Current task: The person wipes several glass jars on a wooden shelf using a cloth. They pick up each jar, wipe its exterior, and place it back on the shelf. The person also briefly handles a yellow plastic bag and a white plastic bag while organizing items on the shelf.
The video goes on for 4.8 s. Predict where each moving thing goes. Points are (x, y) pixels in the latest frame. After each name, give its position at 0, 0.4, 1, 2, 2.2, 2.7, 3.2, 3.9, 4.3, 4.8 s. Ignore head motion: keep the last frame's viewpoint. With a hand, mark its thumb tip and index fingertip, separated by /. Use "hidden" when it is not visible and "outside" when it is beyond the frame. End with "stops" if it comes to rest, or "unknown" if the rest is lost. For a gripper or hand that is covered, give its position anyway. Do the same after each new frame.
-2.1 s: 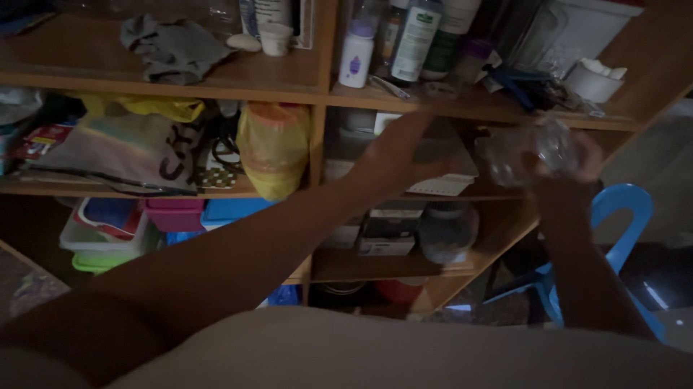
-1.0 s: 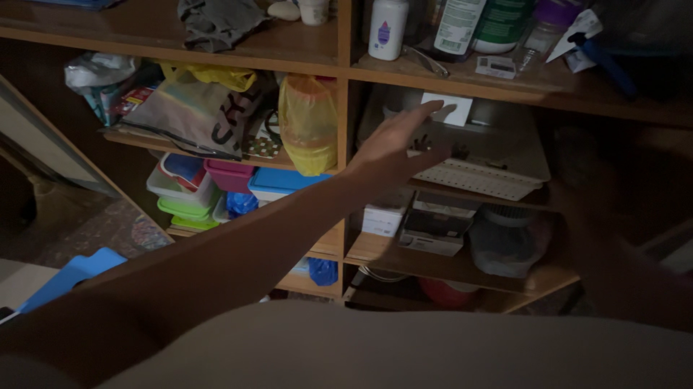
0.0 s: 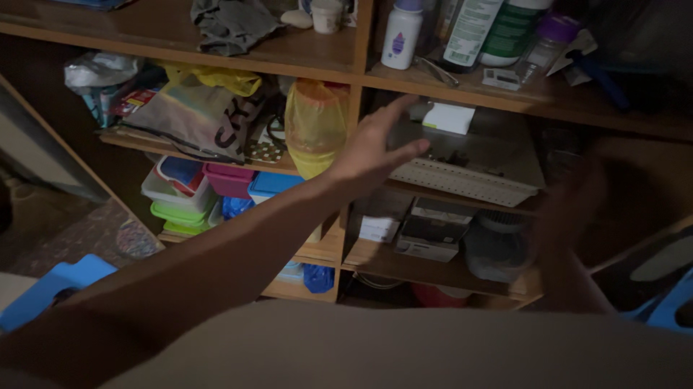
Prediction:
grey cloth: (233, 25) (233, 25) (233, 25) (239, 8) (255, 9) (258, 17) (270, 48) (390, 90) (354, 73) (230, 54)
left hand: (428, 148)/(411, 94) (384, 121)/(382, 68) outside (10, 93)/outside (17, 102)/outside (47, 118)/(29, 88) (86, 215)/(73, 175) outside outside outside
right hand: (567, 170)/(589, 157) (470, 97)/(484, 71) outside (238, 16)/(233, 3) (252, 5)/(256, 1) (253, 31)/(250, 20) (273, 52)/(266, 29) (366, 72)/(351, 47) (339, 59)/(335, 41) (210, 37)/(193, 32)

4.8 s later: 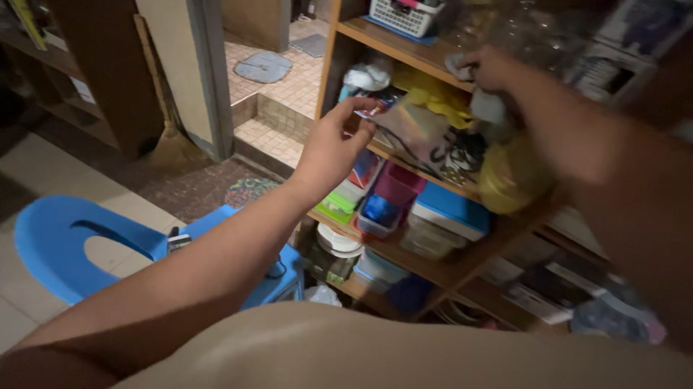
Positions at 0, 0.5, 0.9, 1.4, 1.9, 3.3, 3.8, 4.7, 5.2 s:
grey cloth: (480, 92) (495, 54) (495, 54) (495, 54) (495, 54) (495, 54) (495, 54) (495, 54) (529, 68)
small white oval piece: (564, 87) (562, 87) (561, 86) (567, 92) outside outside outside stops
left hand: (374, 127)/(377, 106) (380, 97)/(379, 87) (437, 82)/(435, 68) (499, 95)/(508, 82) (547, 82)/(561, 67) outside outside (502, 12)/(511, 1) (478, 16)/(484, 10)
right hand: (475, 76)/(460, 68) (483, 47)/(477, 23) (556, 92)/(569, 76) (559, 100)/(565, 86) (687, 78)/outside outside outside (519, 59)/(528, 39) (539, 92)/(532, 81)

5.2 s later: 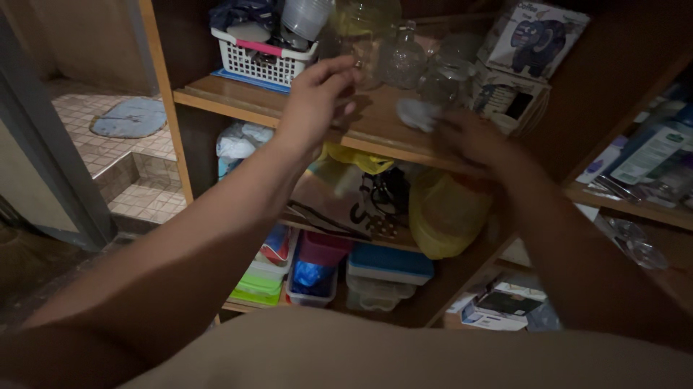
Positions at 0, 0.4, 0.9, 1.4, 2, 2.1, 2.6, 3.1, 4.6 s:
grey cloth: (424, 117) (462, 125) (462, 125) (462, 125) (462, 125) (462, 125) (462, 125) (462, 125) (437, 119)
small white plastic cup: (500, 119) (498, 120) (513, 116) outside outside outside outside outside hidden
clear round glass jar: (446, 82) (446, 82) (446, 82) (446, 82) (446, 82) (446, 82) (446, 82) (446, 82) (363, 74)
left hand: (351, 70)/(356, 59) (356, 77)/(361, 63) (423, 89)/(430, 74) (572, 132)/(584, 113) (594, 145)/(602, 129) (585, 145)/(594, 130) (513, 140)/(515, 128) (423, 100)/(426, 82) (362, 98)/(325, 26)
right hand: (440, 129)/(430, 116) (492, 117)/(522, 90) (505, 120)/(535, 93) outside outside (685, 205)/outside outside (442, 100)/(457, 72) (389, 68)/(410, 33)

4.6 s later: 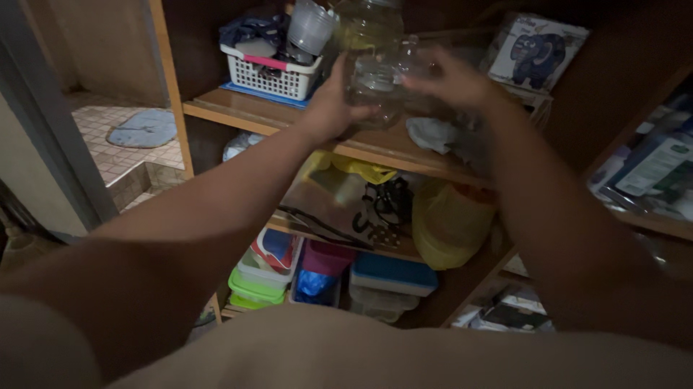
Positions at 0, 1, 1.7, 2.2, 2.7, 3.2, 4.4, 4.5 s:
grey cloth: (446, 134) (414, 107) (409, 122) (410, 131) (410, 125) (410, 128) (405, 133) (404, 132)
left hand: (376, 114)/(343, 49) (393, 124)/(353, 49) (397, 126)/(354, 49) (393, 121)/(351, 50) (384, 117)/(354, 51) stops
right hand: (402, 87)/(422, 55) (377, 66)/(372, 56) (415, 63)/(410, 59) (414, 93)/(413, 89) (408, 97)/(413, 87) (408, 102)/(411, 88) (399, 101)/(403, 91) (399, 101)/(402, 90)

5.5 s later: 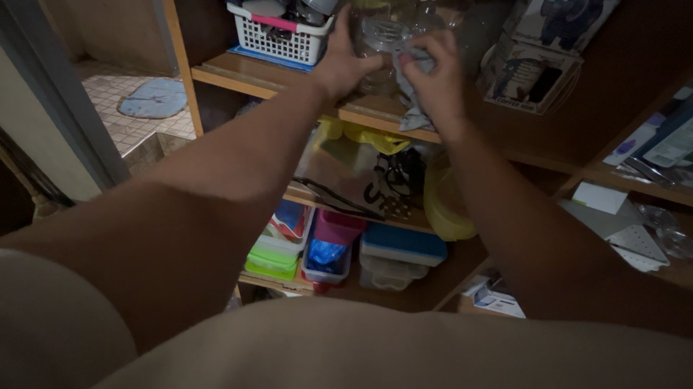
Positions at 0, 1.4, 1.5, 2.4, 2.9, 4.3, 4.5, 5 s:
grey cloth: (413, 93) (429, 90) (425, 93) (419, 103) (408, 99) (416, 89) (410, 92) (419, 95)
clear round glass jar: (380, 49) (394, 54) (392, 53) (397, 46) (394, 34) (380, 49) (377, 45) (392, 52)
left hand: (382, 64)/(344, 6) (397, 77)/(357, 9) (396, 77)/(356, 4) (393, 51)/(353, 7) (397, 46)/outside (392, 74)/(349, 2) (393, 69)/outside (385, 74)/(365, 9)
right hand: (404, 60)/(408, 50) (427, 47)/(437, 33) (420, 54)/(430, 36) (432, 56)/(432, 46) (420, 69)/(411, 68) (421, 54)/(422, 38) (407, 57)/(409, 38) (424, 54)/(432, 39)

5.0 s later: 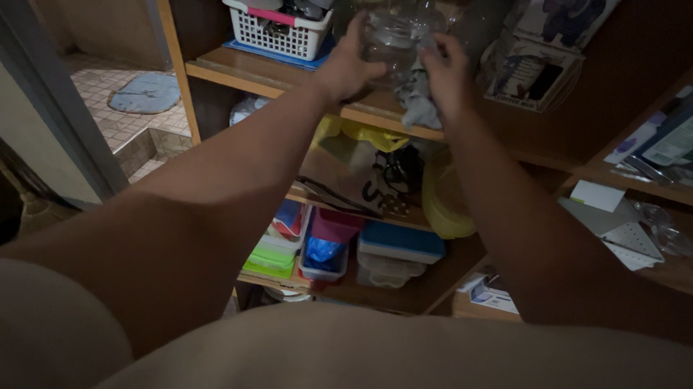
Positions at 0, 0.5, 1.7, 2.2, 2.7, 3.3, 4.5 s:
grey cloth: (418, 92) (419, 97) (461, 65) (420, 84) (410, 103) (425, 97) (403, 74)
clear round glass jar: (391, 49) (388, 53) (385, 52) (379, 52) (378, 46) (389, 52) (366, 29)
left hand: (384, 71)/(363, 4) (396, 72)/(352, 5) (389, 73)/(346, 0) (392, 74)/(351, 2) (389, 68)/(351, 3) (396, 73)/(354, 6) (372, 22)/outside
right hand: (423, 50)/(431, 35) (422, 59)/(426, 41) (414, 25)/(403, 16) (386, 21)/(378, 8) (392, 61)/(381, 46) (422, 63)/(420, 46) (398, 45)/(400, 25)

